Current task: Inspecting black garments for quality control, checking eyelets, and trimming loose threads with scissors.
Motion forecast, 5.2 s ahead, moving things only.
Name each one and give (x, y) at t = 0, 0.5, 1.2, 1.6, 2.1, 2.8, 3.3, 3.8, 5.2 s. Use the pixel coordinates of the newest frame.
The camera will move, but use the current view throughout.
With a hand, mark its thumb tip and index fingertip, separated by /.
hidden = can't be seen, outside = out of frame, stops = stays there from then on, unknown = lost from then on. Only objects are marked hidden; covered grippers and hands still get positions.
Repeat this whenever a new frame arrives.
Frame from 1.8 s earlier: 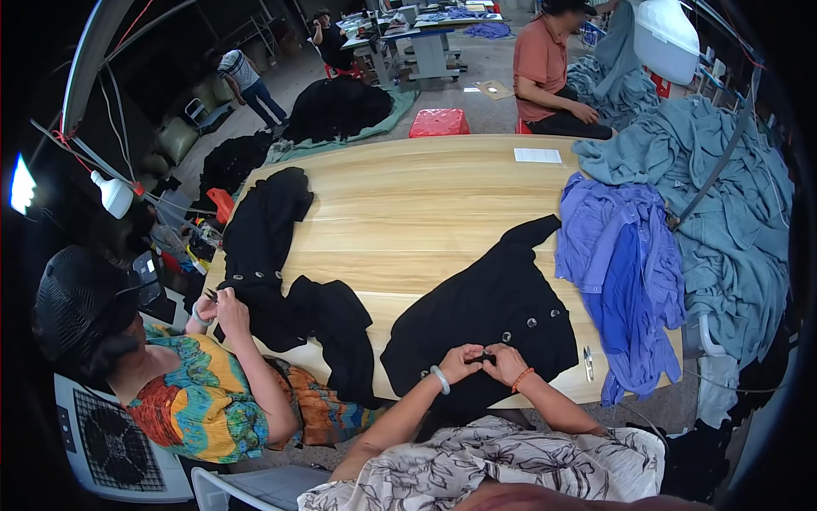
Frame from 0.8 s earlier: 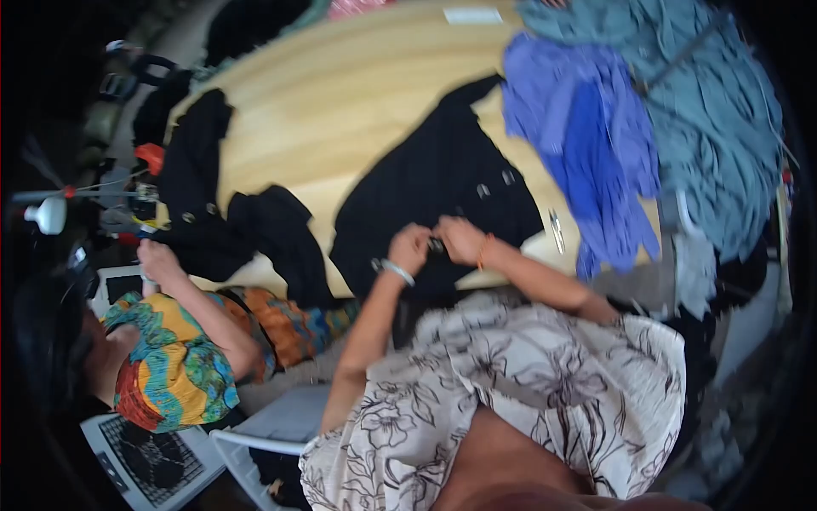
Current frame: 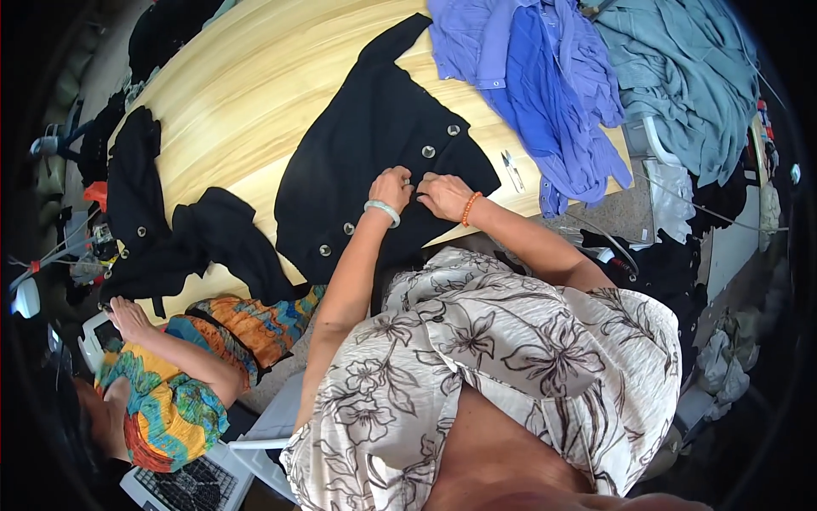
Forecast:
black buttoned cardigan: (377, 147) (376, 147) (361, 159) (362, 166) (377, 155) (364, 153) (362, 167) (367, 174) (381, 154)
left hand: (407, 185)/(407, 173) (405, 176)/(408, 174) (408, 185)/(411, 177) (409, 194)/(407, 191) (424, 156)/(426, 148) (440, 165)/(441, 166) (448, 178)/(448, 172) (438, 177)/(443, 171) (466, 175)/(465, 173)
right hand: (422, 198)/(422, 193) (420, 189)/(419, 179) (427, 186)/(418, 178) (430, 197)/(428, 192) (444, 176)/(443, 169) (451, 176)/(448, 156) (450, 176)/(448, 165) (459, 178)/(449, 170) (476, 189)/(476, 183)

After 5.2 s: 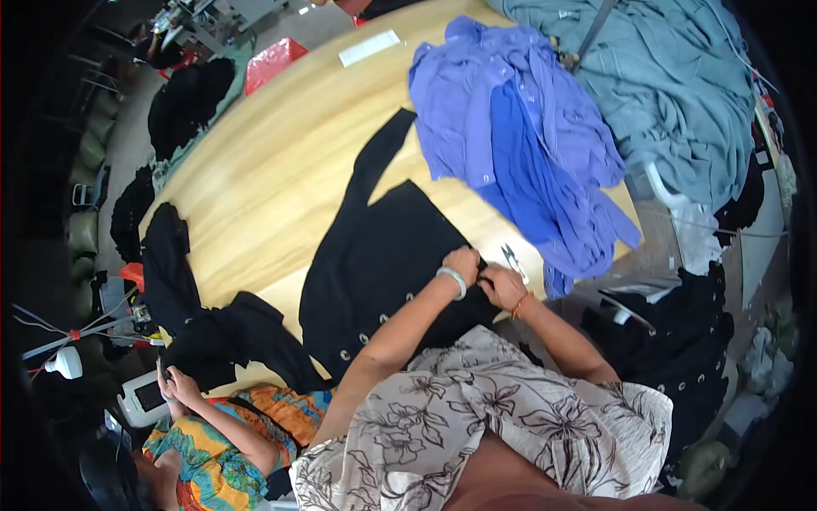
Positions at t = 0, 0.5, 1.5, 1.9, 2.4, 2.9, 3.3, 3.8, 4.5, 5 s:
black buttoned cardigan: (389, 262) (388, 257) (392, 271) (398, 284) (393, 292) (456, 394) (631, 404) (747, 400) (685, 380) (676, 368)
left hand: (474, 267)/(473, 265) (474, 263)/(474, 263) (462, 282)/(466, 277) (386, 312)/(366, 300) (353, 338)/(337, 331) (441, 466)/(448, 454) (569, 360)/(586, 341) (623, 394)/(625, 382) (515, 353)/(514, 342) (594, 356)/(601, 335)
right hand: (483, 283)/(482, 278) (481, 280)/(482, 265) (480, 291)/(474, 284) (501, 267)/(507, 257) (450, 319)/(450, 297) (456, 386)/(476, 365) (688, 426)/(705, 400) (744, 396)/(751, 418) (698, 368)/(707, 368) (696, 401)/(707, 409)

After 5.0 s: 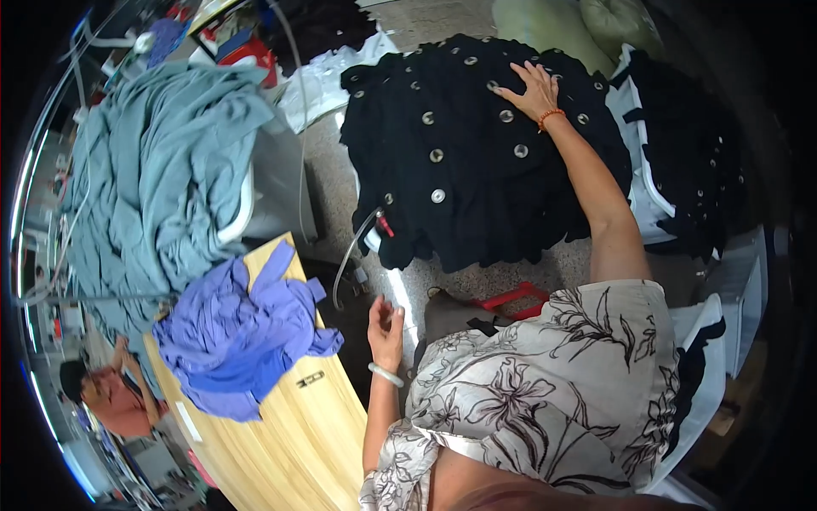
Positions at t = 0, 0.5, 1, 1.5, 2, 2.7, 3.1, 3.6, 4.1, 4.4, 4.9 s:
left hand: (401, 309)/(384, 294) (446, 127)/(420, 100) (422, 129)/(411, 114) (422, 123)/(408, 110) (492, 133)/(473, 110) (393, 283)/(370, 269) (357, 427)/(345, 433) (365, 487)/(357, 493) outside outside outside
right hand: (499, 92)/(514, 64) (476, 115)/(499, 84) (458, 104)/(474, 90) (532, 102)/(544, 87) (544, 125)/(550, 110) (541, 87)/(545, 88) (342, 257)/(329, 259) (341, 424)/(332, 431) (308, 468)/(300, 473) (304, 470)/(298, 473) (305, 477)/(300, 480)

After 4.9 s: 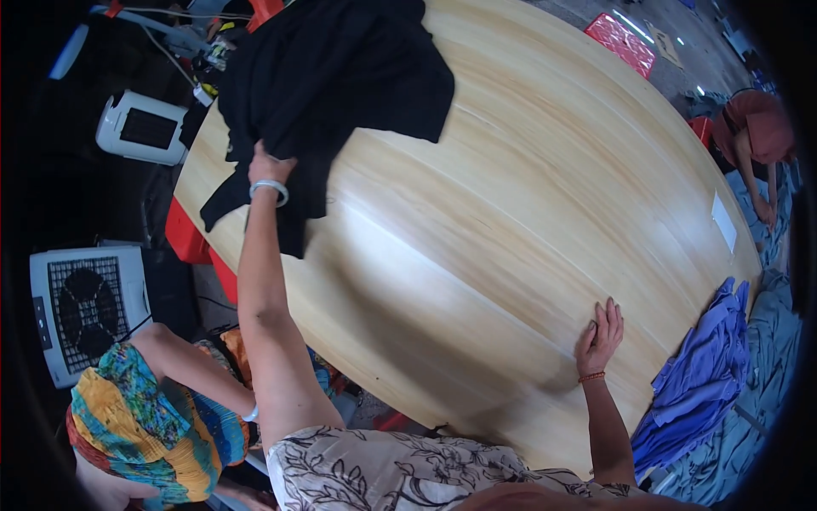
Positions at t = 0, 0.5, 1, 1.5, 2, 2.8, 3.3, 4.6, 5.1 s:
bunch of black buttoned cardigans: (325, 83) (308, 169) (509, 357) (561, 335) (587, 324) (587, 298) stops
red air blow gun with hose: (560, 488) (560, 488) (560, 488) (560, 488) (560, 488) (560, 488) (549, 490) (607, 414) (622, 374)
left hand: (294, 159)/(260, 138) (414, 275)/(370, 248) (473, 463)/(476, 447) (497, 386)/(483, 385) (546, 378)/(532, 357) (546, 450)/(581, 433) outside outside (622, 281)/(585, 236)
right hand: (596, 326)/(601, 305) (559, 312)/(561, 290) (609, 432)/(646, 403) (568, 418)/(596, 404) (606, 465)/(619, 461) outside outside outside (614, 470)/(612, 461)

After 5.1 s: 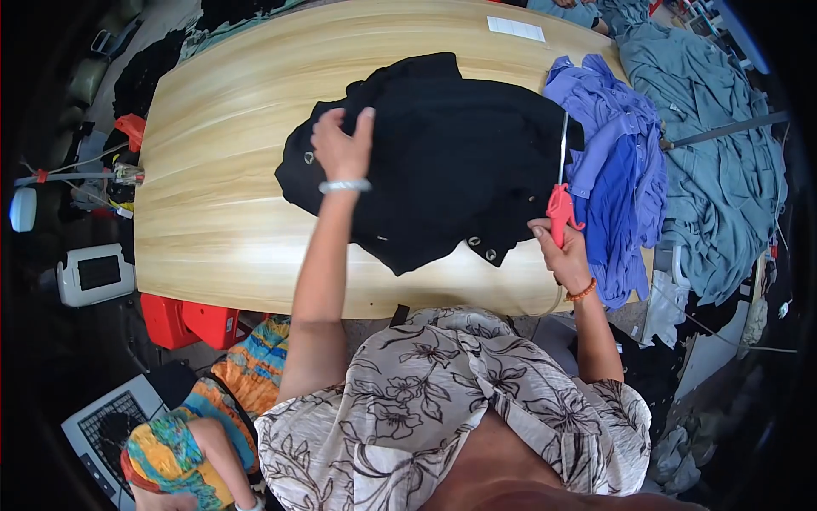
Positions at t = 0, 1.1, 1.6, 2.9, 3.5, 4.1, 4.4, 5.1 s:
red air blow gun with hose: (559, 210) (471, 67) (487, 74) (545, 138) (551, 155) (533, 166) (537, 175) (537, 175)
left hand: (382, 115)/(354, 115) (421, 263)/(441, 241) (418, 242)/(421, 224) (474, 169)/(489, 150) (458, 168)/(463, 165) (462, 188)/(454, 183) (462, 188)/(454, 178) (468, 170)/(472, 167)
right hand: (537, 229)/(531, 226) (452, 83)/(471, 82) (472, 89)/(483, 98) (538, 149)/(545, 160) (544, 167)/(550, 178) (527, 178)/(537, 180) (479, 174)/(488, 149) (488, 173)/(486, 171)

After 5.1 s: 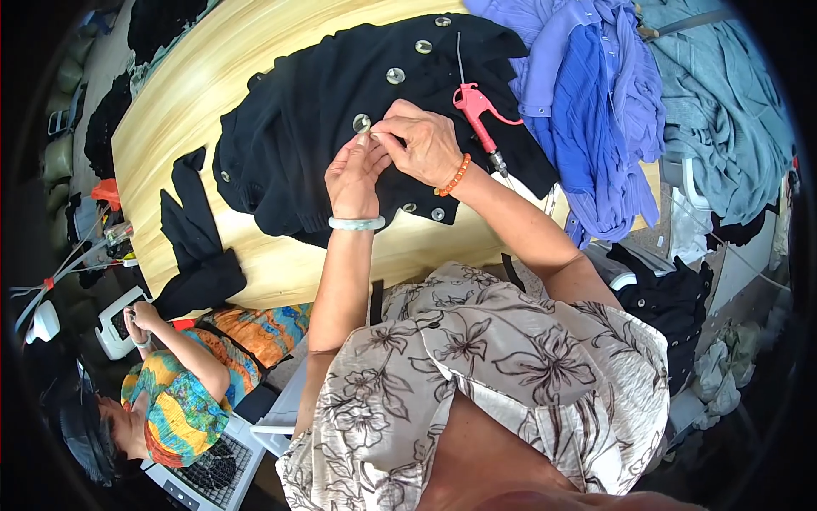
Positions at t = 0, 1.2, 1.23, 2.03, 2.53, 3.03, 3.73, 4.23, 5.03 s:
small thread snips: (551, 202) (551, 202) (551, 202) (549, 203) (418, 137) (393, 131) (387, 131) (397, 130) (401, 119)
left hand: (363, 137)/(371, 130) (351, 123)/(356, 116) (353, 123)/(357, 117) (368, 128)/(370, 130) (373, 129)/(375, 130) (377, 134)/(379, 131) (381, 136)/(383, 134) (380, 133)/(388, 137) (410, 162)/(413, 166)
right hand: (383, 134)/(382, 131) (375, 135)/(382, 141) (384, 136)/(390, 141) (549, 204)/(549, 200) (416, 151)/(428, 152) (393, 141)/(423, 140) (393, 135)/(409, 133) (402, 136)/(418, 139) (409, 129)/(424, 126)

